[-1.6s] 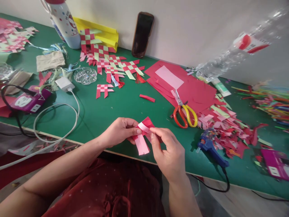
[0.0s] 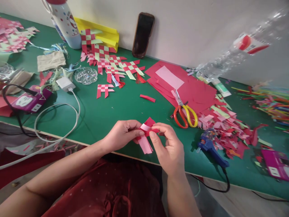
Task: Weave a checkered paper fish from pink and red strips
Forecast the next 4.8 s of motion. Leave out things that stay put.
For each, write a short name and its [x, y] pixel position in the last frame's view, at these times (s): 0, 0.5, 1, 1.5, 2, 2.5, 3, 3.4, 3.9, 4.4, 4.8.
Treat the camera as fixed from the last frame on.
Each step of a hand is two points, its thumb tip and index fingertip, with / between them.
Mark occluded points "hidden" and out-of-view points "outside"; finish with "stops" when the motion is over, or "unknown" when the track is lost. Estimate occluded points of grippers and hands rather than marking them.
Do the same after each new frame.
pink and red partly woven paper fish: [144, 133] [145, 134] [145, 135] [144, 132] [143, 128] [143, 134] [143, 134] [144, 136] [143, 132] [141, 128] [140, 128]
left hand: [144, 132]/[143, 135] [146, 132]/[144, 135] [145, 133]/[145, 132] [146, 129]/[143, 130] [144, 126]/[141, 127] [146, 128]/[143, 132] [146, 137]/[144, 134] [148, 139]/[145, 137] [147, 129]/[142, 132] [146, 122]/[143, 128] [146, 119]/[143, 125]
right hand: [152, 133]/[152, 129] [152, 133]/[150, 131] [150, 132]/[149, 133] [157, 131]/[155, 124] [151, 133]/[149, 135] [146, 132]/[147, 128] [147, 129]/[147, 132] [147, 127]/[146, 129] [147, 130]/[144, 125] [143, 132]/[144, 138] [142, 133]/[144, 139]

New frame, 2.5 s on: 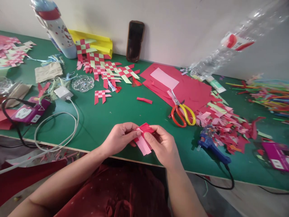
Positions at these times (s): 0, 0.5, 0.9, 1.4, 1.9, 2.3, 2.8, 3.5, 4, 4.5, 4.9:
pink and red partly woven paper fish: [142, 136] [141, 136] [143, 139] [142, 134] [140, 131] [139, 131] [141, 129] [142, 129] [142, 127] [142, 125] [143, 124]
left hand: [144, 131]/[141, 135] [144, 140]/[143, 136] [146, 141]/[143, 139] [145, 131]/[141, 134] [143, 125]/[141, 130] [143, 121]/[141, 128] [141, 120]/[140, 124] [143, 119]/[141, 125] [145, 118]/[143, 124] [145, 136]/[143, 125] [144, 134]/[142, 124]
right hand: [145, 134]/[145, 130] [146, 131]/[146, 134] [145, 129]/[145, 131] [144, 132]/[142, 127] [141, 134]/[143, 140] [140, 135]/[143, 142] [144, 129]/[142, 130] [145, 129]/[144, 132] [148, 128]/[146, 132] stops

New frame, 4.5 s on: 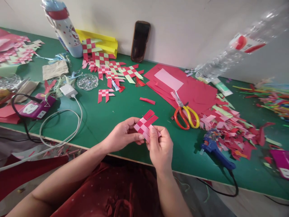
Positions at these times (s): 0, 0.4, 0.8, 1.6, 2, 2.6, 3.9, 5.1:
pink and red partly woven paper fish: [144, 125] [145, 125] [142, 126] [140, 128] [141, 131] [142, 130] [141, 138] [141, 129]
left hand: [147, 136]/[145, 126] [146, 134]/[145, 124] [147, 131]/[143, 131] [145, 124]/[140, 130] [149, 131]/[143, 133] [151, 133]/[144, 130] [143, 126]/[138, 135] [139, 121]/[138, 130]
right hand: [151, 127]/[150, 131] [151, 127]/[150, 131] [148, 130]/[146, 131] [150, 132]/[146, 137] [149, 125]/[149, 129] [149, 123]/[149, 123] [146, 124]/[145, 128] [144, 131]/[146, 139]

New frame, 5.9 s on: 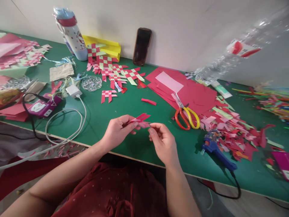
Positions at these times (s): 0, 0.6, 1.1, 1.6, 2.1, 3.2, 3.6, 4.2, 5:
pink and red partly woven paper fish: [139, 121] [141, 134] [137, 135] [137, 136] stops
folded red paper strip: [149, 101] [149, 101] [149, 101] [149, 101] [149, 101] [149, 101] [149, 101] [149, 101] [161, 132]
left hand: [138, 122]/[138, 124] [137, 138]/[144, 136] [128, 147]/[136, 142] [130, 150]/[136, 141] [129, 149]/[136, 143] [132, 157]/[139, 146] [133, 166]/[141, 146] [133, 163]/[139, 145] [131, 155]/[139, 146]
right hand: [150, 128]/[150, 128] [146, 141]/[144, 140] [143, 142]/[140, 143] [140, 146]/[140, 144] [145, 141]/[143, 137] [149, 139]/[145, 132] [151, 138]/[146, 131] [152, 103]/[151, 97] [159, 133]/[160, 135]

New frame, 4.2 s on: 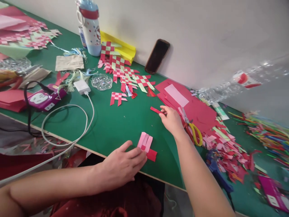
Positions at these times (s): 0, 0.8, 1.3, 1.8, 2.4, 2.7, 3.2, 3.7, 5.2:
folded red paper strip: [157, 111] [171, 147] [166, 144] [163, 143] [153, 138] [149, 136] [150, 132] stops
left hand: [138, 176]/[146, 157] [137, 167]/[146, 159] [136, 165]/[146, 158] stops
right hand: [161, 113]/[159, 107] [168, 147]/[168, 148] [166, 148]/[167, 149] [157, 146]/[158, 146] [152, 139]/[150, 140] [150, 139]/[148, 140] [153, 134]/[152, 134] stops

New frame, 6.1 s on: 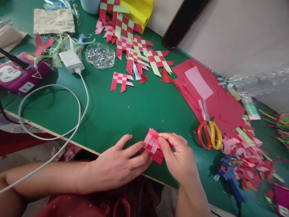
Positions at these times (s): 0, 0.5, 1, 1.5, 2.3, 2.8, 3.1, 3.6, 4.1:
folded red paper strip: [157, 136] [155, 141] [154, 143] [156, 141] [155, 143] [156, 144] stops
right hand: [160, 138]/[157, 138] [159, 141]/[153, 142] [157, 143]/[151, 144] [158, 142]/[153, 139] [156, 143]/[152, 139] [160, 147]/[158, 143] [160, 149]/[157, 146] [164, 150]/[158, 143] [163, 149]/[158, 140]

